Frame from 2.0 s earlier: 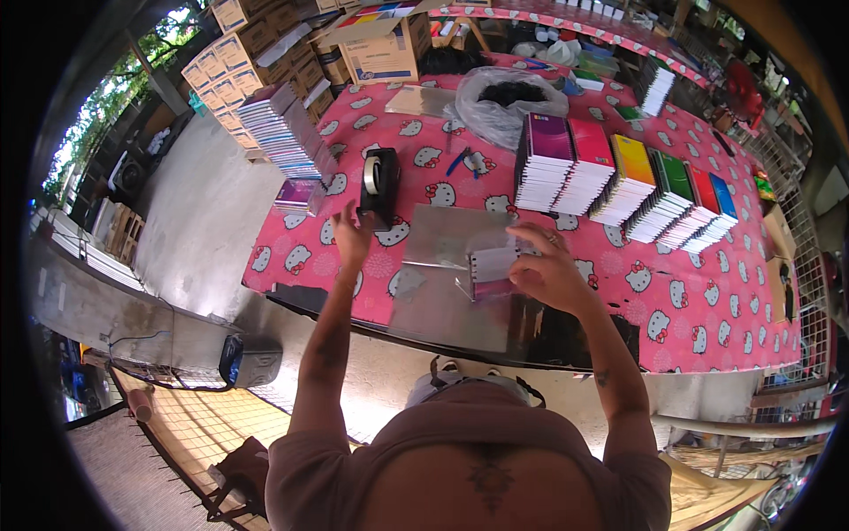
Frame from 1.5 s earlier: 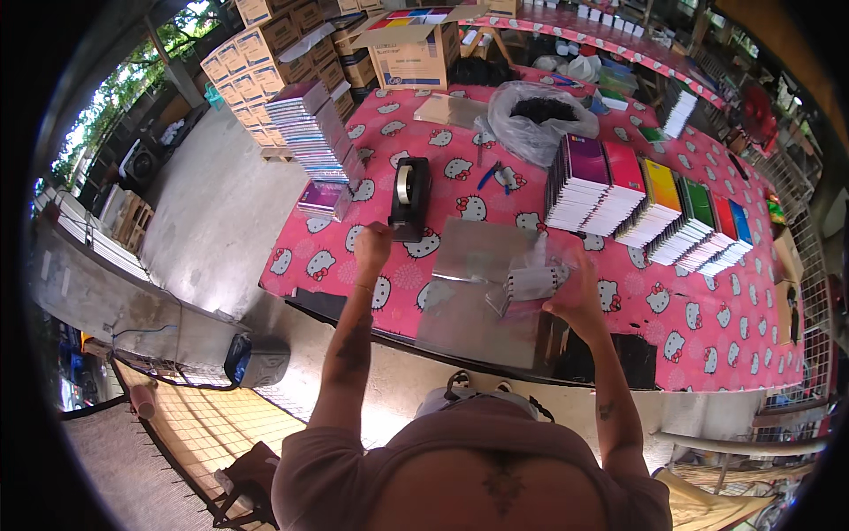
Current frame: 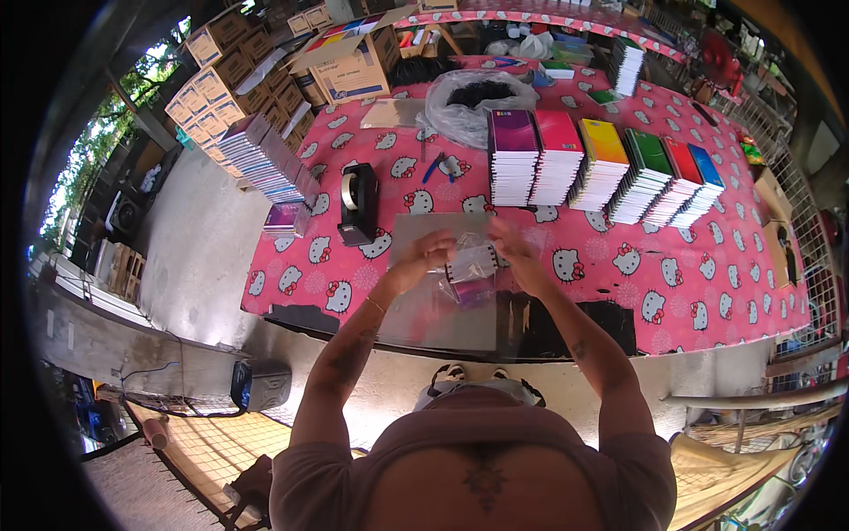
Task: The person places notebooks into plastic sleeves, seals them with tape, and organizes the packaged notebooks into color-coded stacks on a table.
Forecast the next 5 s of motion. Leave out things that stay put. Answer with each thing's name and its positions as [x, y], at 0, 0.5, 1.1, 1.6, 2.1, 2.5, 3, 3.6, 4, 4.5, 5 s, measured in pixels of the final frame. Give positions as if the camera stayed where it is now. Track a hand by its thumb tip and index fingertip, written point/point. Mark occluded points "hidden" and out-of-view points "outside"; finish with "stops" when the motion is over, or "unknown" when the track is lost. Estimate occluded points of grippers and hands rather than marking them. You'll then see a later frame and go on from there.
plastic-wrapped purple notebook bundle: [471, 275] [474, 275] [475, 284] [484, 274] [467, 277] [478, 276] [487, 277] [493, 263] [480, 290] [471, 296] [462, 295]
left hand: [449, 250]/[451, 228] [470, 287]/[470, 252] [478, 262]/[472, 250] [372, 209]/[362, 205] [333, 240]/[333, 242] [477, 251]/[475, 243] [487, 274]/[483, 241] [455, 284]/[438, 244] [390, 229]/[385, 215] [355, 236]/[354, 237] [421, 269]/[426, 261]
right hand: [497, 244]/[490, 228] [486, 284]/[479, 249] [483, 267]/[489, 245] [495, 262]/[499, 250] [481, 266]/[480, 237] [492, 265]/[494, 236] [491, 260]/[498, 240] [496, 281]/[502, 254] [497, 270]/[495, 257] [454, 297]/[459, 276] [457, 300]/[468, 272]

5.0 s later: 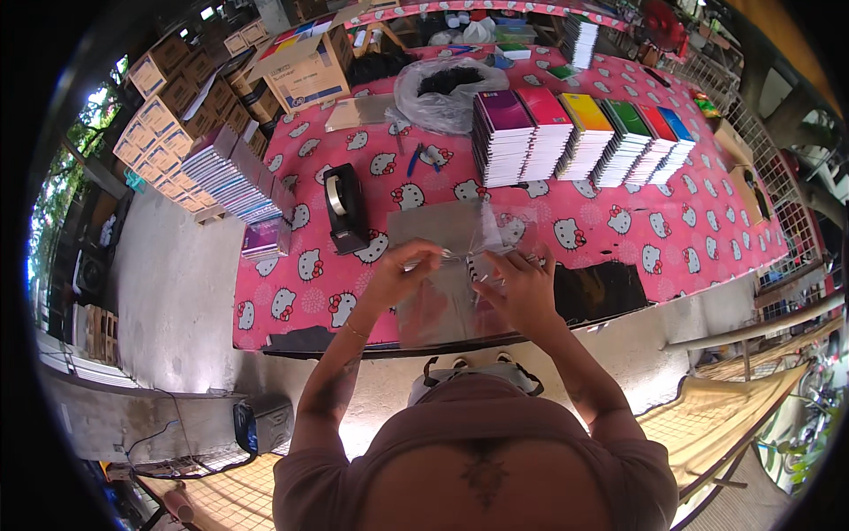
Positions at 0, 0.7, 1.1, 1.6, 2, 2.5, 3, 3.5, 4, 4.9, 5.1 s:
plastic-wrapped purple notebook bundle: [487, 280] [495, 284] [504, 275] [502, 275] [507, 276] [503, 278] [501, 274] [488, 280] [491, 295] [484, 275] [487, 272]
left hand: [434, 263]/[438, 253] [467, 266]/[475, 250] [447, 244]/[472, 220] [452, 255]/[469, 236] [466, 273]/[470, 262] [470, 262]/[476, 253] [485, 265]/[487, 233] [474, 255]/[476, 243] [482, 292]/[485, 273] [342, 237]/[327, 230] [337, 224]/[334, 223]
right hand: [482, 286]/[488, 255] [492, 279]/[495, 254] [528, 269]/[537, 241] [476, 259]/[470, 253] [532, 267]/[536, 238] [512, 299]/[512, 263] [497, 300]/[484, 279] [490, 262]/[486, 238] [500, 289]/[492, 271] [494, 267]/[497, 245] [497, 264]/[501, 243]

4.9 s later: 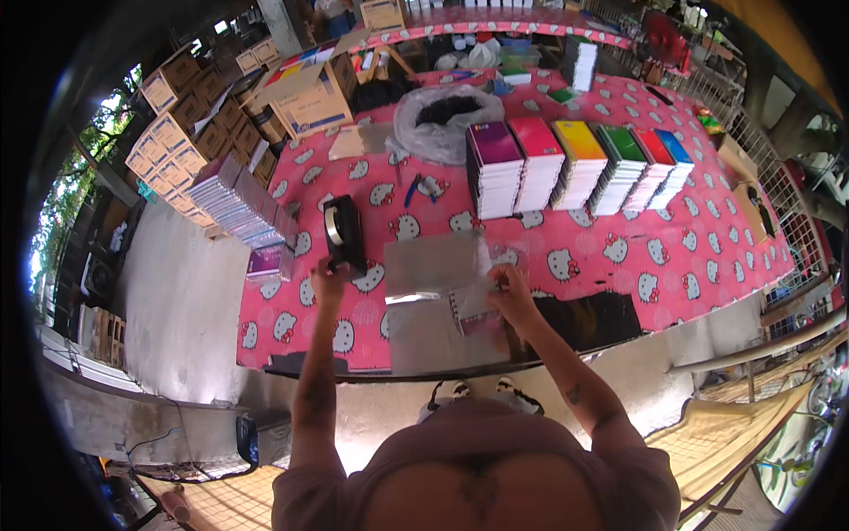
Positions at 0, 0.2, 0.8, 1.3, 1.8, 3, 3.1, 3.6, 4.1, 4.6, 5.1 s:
plastic-wrapped purple notebook bundle: [474, 308] [477, 305] [480, 310] [476, 312] [308, 278] [263, 252] stops
blue spiral notebook: [674, 147] [674, 147] [674, 147] [674, 147] [674, 147] [674, 147] [682, 151] [646, 280] [654, 288] stops
red spiral notebook: [651, 146] [651, 146] [651, 146] [651, 146] [651, 146] [651, 146] [662, 148] [641, 265] [626, 281] hidden hidden
green spiral notebook: [620, 143] [620, 143] [620, 143] [620, 143] [620, 143] [620, 143] [620, 143] [620, 143] [619, 150] [629, 284] hidden
yellow spiral notebook: [580, 141] [580, 141] [580, 141] [580, 141] [580, 141] [580, 141] [580, 141] [580, 141] [589, 143] [611, 297] [651, 291]
red spiral notebook: hidden hidden hidden hidden hidden hidden hidden [657, 150] [657, 150] [657, 150] [629, 282]
pink spiral notebook: [535, 137] [535, 137] [535, 137] [535, 137] [535, 137] [535, 137] [535, 137] [535, 137] [535, 137] [535, 137] [608, 178]
left hand: [343, 264]/[330, 256] [339, 252]/[336, 249] [468, 299]/[465, 291] [439, 275]/[445, 262] [312, 289]/[289, 282] [658, 206]/[659, 185] [677, 185]/[680, 165] [655, 221]/[641, 216] [585, 167]/[589, 151] [627, 267]/[609, 273] [592, 217]/[602, 195]
right hand: [488, 298]/[491, 276] [491, 295]/[495, 274] [488, 297]/[491, 278] [495, 296]/[494, 275] [508, 293]/[509, 270] [671, 185]/[687, 159] [678, 179]/[681, 154] [643, 276]/[638, 272] [631, 181]/[624, 162] [647, 203]/[655, 176] [637, 270]/[632, 270]

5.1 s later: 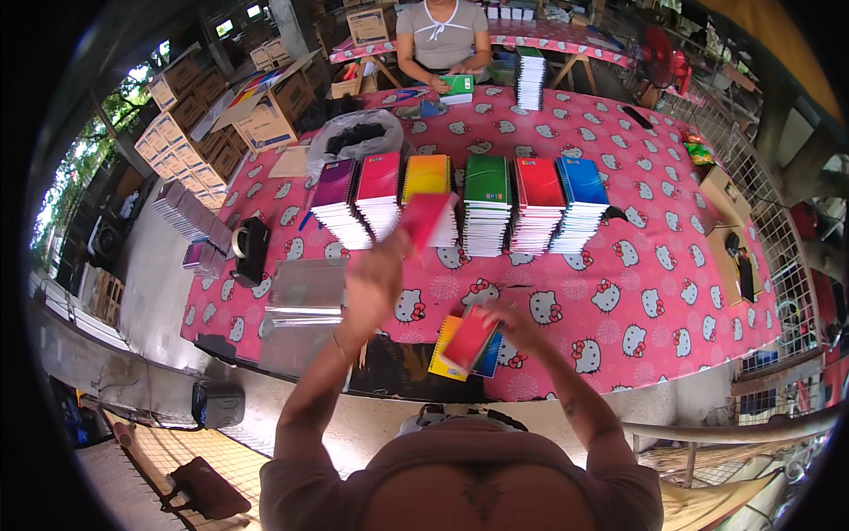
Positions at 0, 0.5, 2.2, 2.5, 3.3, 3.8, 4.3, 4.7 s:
red spiral notebook: [470, 339] [438, 335] hidden hidden hidden hidden hidden hidden
pink spiral notebook: [426, 222] [458, 347] hidden hidden hidden hidden hidden hidden
stack of assorted spiral notebooks: hidden hidden [460, 336] [378, 350] [311, 345] [310, 346] [332, 318] [319, 322]
left hand: [393, 266]/[403, 243] [357, 207]/[362, 183] [442, 348]/[440, 329] [357, 376]/[359, 355] [314, 370]/[307, 321] [315, 362]/[303, 326] [316, 301]/[314, 320] [301, 305]/[303, 319]
right hand: [498, 324]/[485, 325] [576, 209]/[571, 185] [461, 331]/[470, 329] [382, 337]/[385, 334] [306, 365]/[321, 328] [308, 365]/[321, 325] [359, 351]/[365, 312] [340, 321]/[347, 315]

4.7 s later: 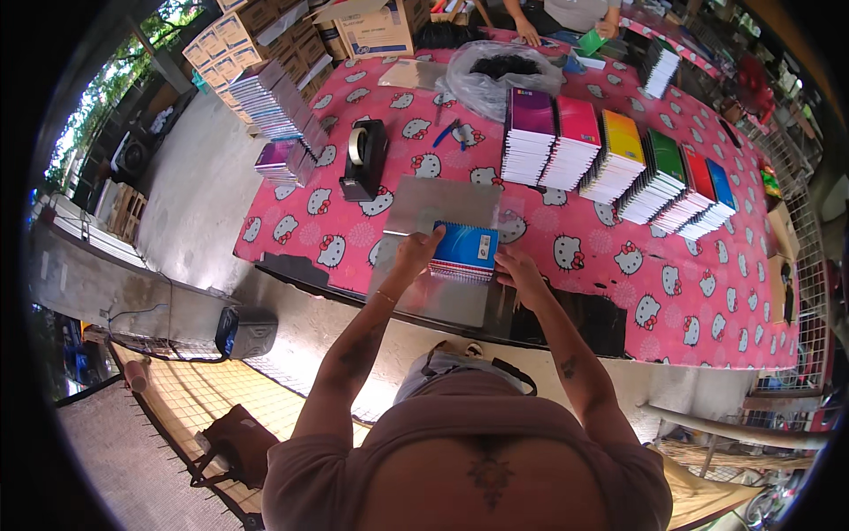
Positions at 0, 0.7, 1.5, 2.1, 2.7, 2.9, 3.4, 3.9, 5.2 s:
clear plastic sleeve: [440, 252] [440, 247] [440, 237] [449, 229] [454, 243] [458, 243] [454, 245] [449, 244] [469, 243]
left hand: [444, 228]/[432, 244] [419, 309]/[421, 302] [434, 218]/[431, 217] [476, 198]/[475, 196] [465, 256]/[465, 249] [460, 258]/[461, 252] [424, 260]/[425, 242] [356, 175]/[358, 174] [453, 262]/[456, 247]
right hand: [499, 254]/[495, 249] [489, 323]/[490, 314] [446, 291]/[454, 257] [446, 296]/[453, 260] [443, 291]/[452, 260] [452, 282]/[462, 249] [477, 274]/[480, 250] [480, 278]/[483, 254] [486, 193]/[484, 205]

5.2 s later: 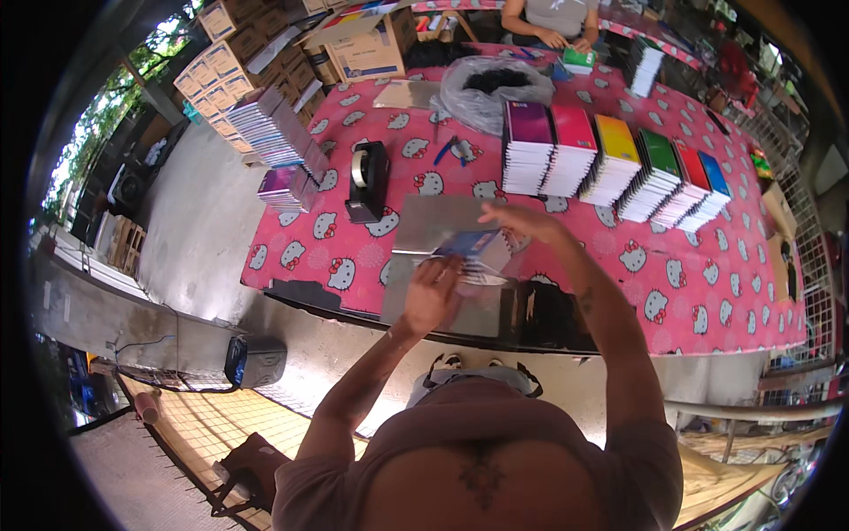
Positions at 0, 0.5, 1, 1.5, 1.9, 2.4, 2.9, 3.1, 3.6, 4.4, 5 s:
stack of assorted spiral notebooks: [474, 255] [453, 257] [451, 260] [451, 269] [463, 265] [462, 258] [457, 264] [457, 265] [462, 258] [463, 261] [470, 262]
clear plastic sleeve: [474, 258] [450, 255] [447, 259] [443, 270] [455, 265] [459, 258] [460, 265] [460, 266] [462, 264] [460, 263] [474, 261]
left hand: [458, 278]/[460, 263] [344, 203]/[335, 199] [347, 219]/[342, 218] [429, 242]/[439, 233] [459, 238]/[465, 232] [448, 241]/[456, 224] [447, 263]/[447, 249] [454, 248]/[451, 237] [367, 195]/[355, 192] [451, 238]/[448, 227] [469, 256]/[464, 216]
right hand: [483, 207]/[481, 220] [470, 267]/[463, 245] [448, 260]/[448, 238] [444, 273]/[444, 242] [472, 288]/[467, 255] [469, 237]/[463, 219] [465, 262]/[465, 249] [467, 258]/[466, 235] [469, 248]/[475, 229] [472, 246]/[479, 230] [482, 290]/[482, 283]

